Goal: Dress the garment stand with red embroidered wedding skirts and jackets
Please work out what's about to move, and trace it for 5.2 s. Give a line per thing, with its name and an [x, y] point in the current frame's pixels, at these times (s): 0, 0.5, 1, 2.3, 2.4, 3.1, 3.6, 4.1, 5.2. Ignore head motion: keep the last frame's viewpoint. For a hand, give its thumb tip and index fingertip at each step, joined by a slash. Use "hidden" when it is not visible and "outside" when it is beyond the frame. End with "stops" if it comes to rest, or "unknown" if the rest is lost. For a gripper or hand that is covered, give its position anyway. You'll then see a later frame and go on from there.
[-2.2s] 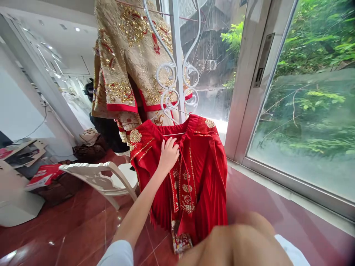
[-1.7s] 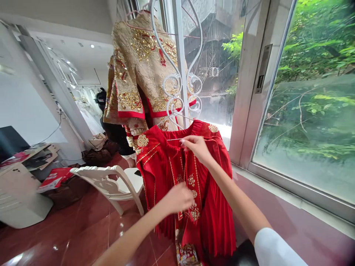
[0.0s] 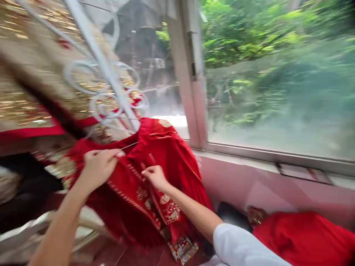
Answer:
red pleated skirt with gold motifs: [145, 185] [147, 188] [146, 188] [142, 195] [141, 195] [143, 194] [146, 197] [148, 202] [155, 201]
left hand: [118, 157]/[125, 157] [126, 167]/[130, 169] [126, 165]/[129, 171] [125, 164]/[125, 171] [124, 163]/[123, 170] [142, 161]/[133, 164] [117, 151]/[116, 151] [126, 161]/[123, 173] [75, 184]/[77, 183]
right hand: [140, 173]/[140, 178] [131, 169]/[134, 174] [151, 161]/[152, 170] [128, 168]/[133, 173] [127, 166]/[131, 171] [131, 167]/[134, 176] [131, 172]/[134, 178] [154, 160]/[157, 155] unknown

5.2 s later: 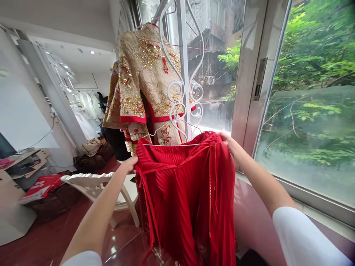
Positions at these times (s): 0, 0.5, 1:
red pleated skirt with gold motifs: [187, 198] [178, 214] [173, 227]
left hand: [144, 157]/[145, 157] [128, 189]/[133, 190] [122, 198]/[128, 198]

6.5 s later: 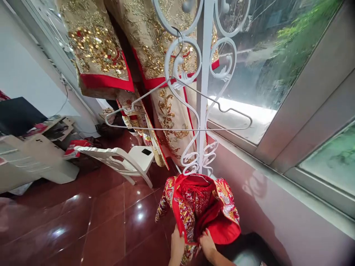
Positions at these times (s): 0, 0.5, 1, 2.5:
red skirt with dense gold and silver embroidery: [197, 211] [193, 211] [191, 204] [130, 255]
dark hanger with red top: [197, 176] [197, 176] [198, 177] [176, 143]
left hand: [179, 231]/[181, 222] [165, 203]/[159, 191] [179, 184]/[181, 179] [60, 161]/[48, 153]
right hand: [201, 244]/[195, 244] [210, 206]/[205, 195] unknown

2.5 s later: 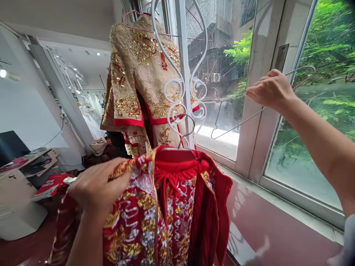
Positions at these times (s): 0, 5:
white wire hanger: [258, 102] [206, 126]
red skirt with dense gold and silver embroidery: [155, 214] [174, 189]
dark hanger with red top: [176, 154] [177, 126]
left hand: [125, 162]/[121, 158] [194, 223]/[196, 229]

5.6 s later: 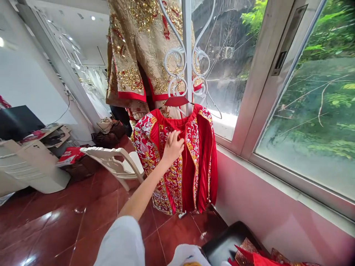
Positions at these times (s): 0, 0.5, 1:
red skirt with dense gold and silver embroidery: [176, 159] [169, 153] [168, 153]
left hand: [183, 144]/[184, 142] [186, 142]/[187, 139] [174, 131]/[179, 132]

